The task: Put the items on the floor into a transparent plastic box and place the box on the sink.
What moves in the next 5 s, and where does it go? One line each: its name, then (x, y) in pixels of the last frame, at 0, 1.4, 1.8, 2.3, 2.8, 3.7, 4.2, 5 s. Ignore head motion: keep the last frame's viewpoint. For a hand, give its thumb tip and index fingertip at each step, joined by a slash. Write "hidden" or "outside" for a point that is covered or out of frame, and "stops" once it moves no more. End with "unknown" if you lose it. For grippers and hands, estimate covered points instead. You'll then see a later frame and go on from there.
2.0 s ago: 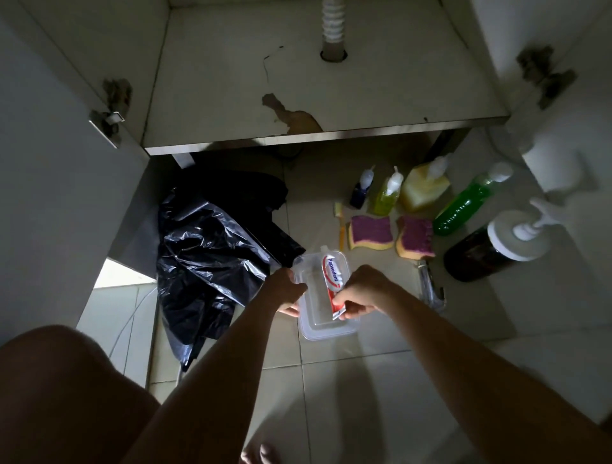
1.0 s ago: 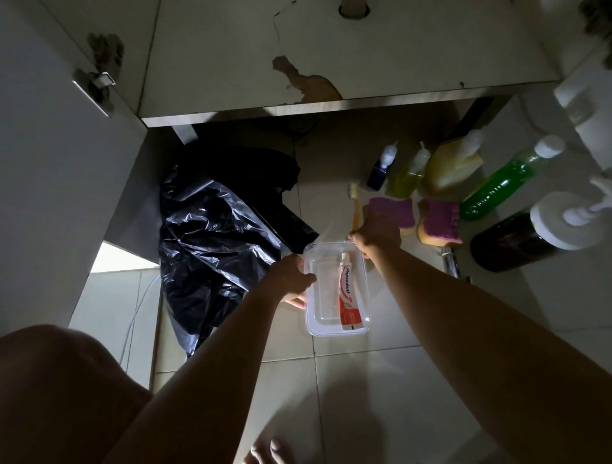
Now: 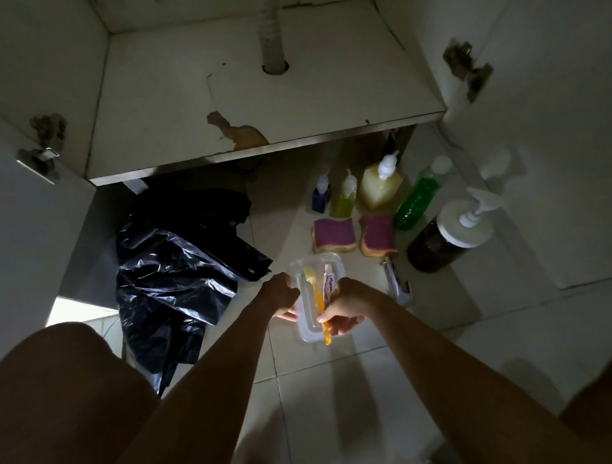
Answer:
transparent plastic box: (316, 298) (327, 304) (328, 298) (330, 297) (340, 172) hidden hidden hidden
yellow toothbrush: (319, 304) (314, 316) stops
chrome sprayer head: (395, 282) (325, 290) outside stops
left hand: (293, 294)/(295, 284) (300, 294)/(302, 287) (300, 297)/(305, 286) (300, 297)/(303, 282) (283, 128)/(286, 140) unknown
right hand: (321, 320)/(331, 322) (318, 292)/(340, 284) (352, 295)/(353, 297) (356, 299)/(352, 294) (407, 137)/(399, 142) unknown

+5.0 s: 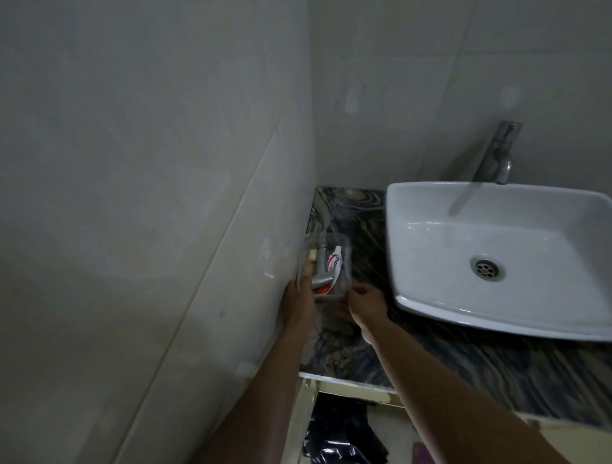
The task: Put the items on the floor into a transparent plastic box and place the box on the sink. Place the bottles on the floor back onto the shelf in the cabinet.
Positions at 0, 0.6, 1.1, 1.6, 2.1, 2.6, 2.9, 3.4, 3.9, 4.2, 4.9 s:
transparent plastic box: (326, 265) (325, 251) (322, 252) (322, 252) (322, 252) (322, 252) hidden hidden hidden hidden hidden
large dark pump bottle: outside outside outside outside outside outside outside outside outside outside (513, 450)
left hand: (309, 270)/(308, 276) (303, 269)/(318, 272) (306, 286)/(309, 298) (456, 369)/(454, 376) outside outside outside outside outside outside outside/(521, 438)
right hand: (346, 293)/(342, 289) (333, 287)/(330, 274) (361, 321)/(354, 315) (609, 447)/(590, 441) outside outside outside outside outside outside (515, 460)/(533, 437)

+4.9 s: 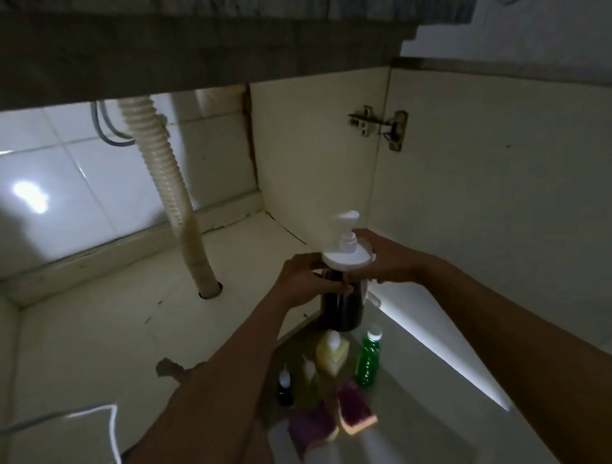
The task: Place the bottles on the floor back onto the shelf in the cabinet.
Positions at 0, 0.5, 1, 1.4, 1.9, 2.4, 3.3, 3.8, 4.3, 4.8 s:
large dark pump bottle: (344, 284) (280, 232) (269, 221) (268, 208) stops
green bottle with white cap: (368, 359) (368, 359) (368, 359) (368, 359) (368, 359) (368, 359) (364, 354) (370, 343) (328, 262) (305, 233)
pale yellow pump bottle: (332, 353) (332, 353) (332, 353) (332, 353) (332, 353) (332, 353) (333, 345) (343, 335) (302, 257) (285, 233)
left hand: (351, 291)/(339, 260) (288, 234)/(273, 212) (274, 218)/(259, 203) (273, 206)/(254, 195) (271, 227)/(256, 211) (343, 276)/(335, 275) (341, 357)/(324, 343) (353, 342)/(333, 328) (309, 243)/(288, 238) (288, 229)/(274, 215)
right hand: (345, 280)/(344, 242) (276, 225)/(284, 199) (273, 208)/(274, 196) (281, 215)/(275, 187) (309, 240)/(296, 218) (359, 308)/(355, 291) (360, 348)/(365, 327) (364, 338)/(372, 316) (318, 250)/(333, 218) (297, 220)/(311, 201)

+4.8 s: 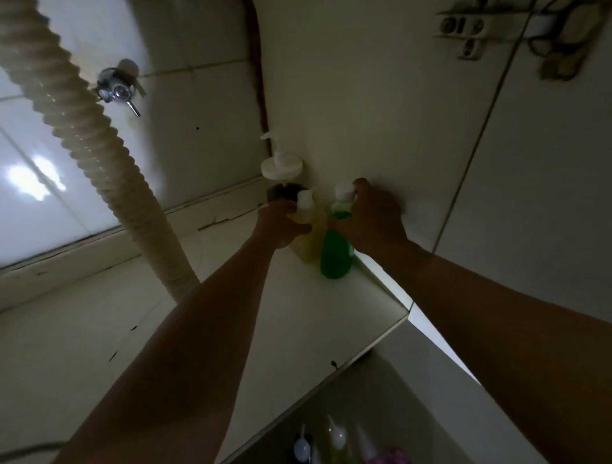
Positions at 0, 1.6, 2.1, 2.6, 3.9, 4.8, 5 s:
green bottle with white cap: (338, 236) (329, 224) stops
small blue pump bottle: (302, 450) (302, 450) (299, 458) outside (329, 290) (334, 256) (338, 253)
small lime-yellow pump bottle: (336, 443) (336, 443) (335, 436) (342, 439) (370, 302) (359, 270) (359, 270)
left hand: (312, 228)/(294, 207) outside/(280, 434) outside/(296, 446) outside/(298, 460) (338, 303)/(319, 293) (339, 277)/(326, 262) (340, 271)/(327, 258)
right hand: (326, 218)/(348, 189) outside/(360, 423) (326, 462)/(337, 420) outside/(342, 416) (364, 311)/(378, 284) (345, 283)/(359, 282) (349, 287)/(360, 283)

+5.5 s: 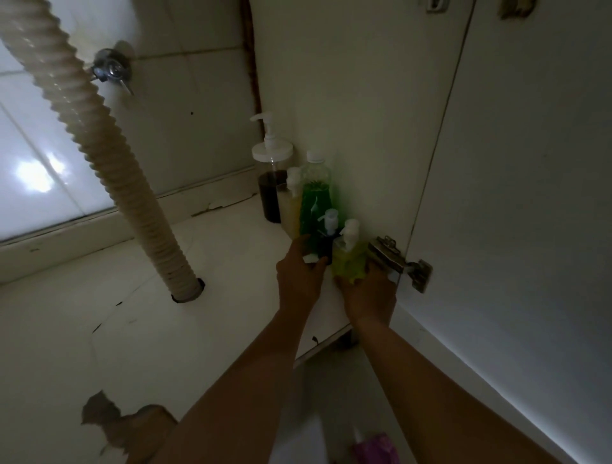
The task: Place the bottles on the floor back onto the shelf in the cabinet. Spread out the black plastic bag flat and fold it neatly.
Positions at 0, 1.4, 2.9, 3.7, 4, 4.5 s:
purple and yellow sponge: hidden outside (254, 307) (276, 303) stops
worn purple and yellow sponge: (376, 450) (370, 449) (264, 284) (271, 282) (279, 266) (279, 266)
left hand: (325, 257)/(310, 237) outside (277, 308)/(223, 272) (181, 254)/(163, 234) (56, 365)/(57, 354) outside
right hand: (341, 271)/(357, 260) outside/(390, 455) (271, 303)/(266, 277) (265, 284)/(252, 275) (169, 382)/(163, 367) outside

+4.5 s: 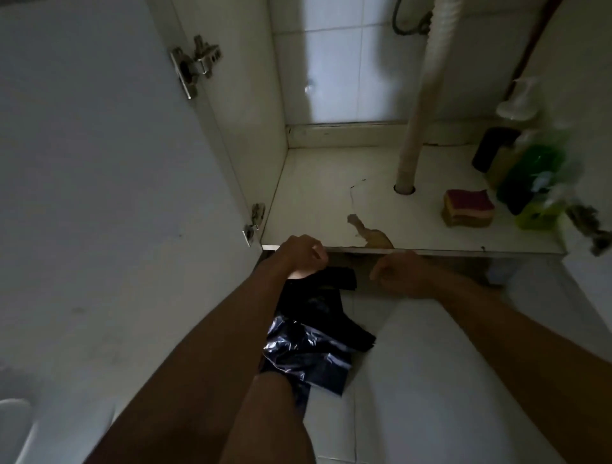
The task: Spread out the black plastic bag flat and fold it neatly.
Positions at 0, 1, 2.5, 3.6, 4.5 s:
black plastic bag: (313, 335) (314, 342) (301, 330) (282, 265) (406, 201)
left hand: (322, 260)/(324, 263) (296, 322)/(291, 316) (277, 308)/(265, 299) (257, 166)/(264, 171) (470, 261)/(430, 198)
right hand: (381, 280)/(378, 277) (333, 335)/(334, 328) (306, 364)/(309, 358) (300, 330)/(308, 318) (529, 136)/(504, 139)

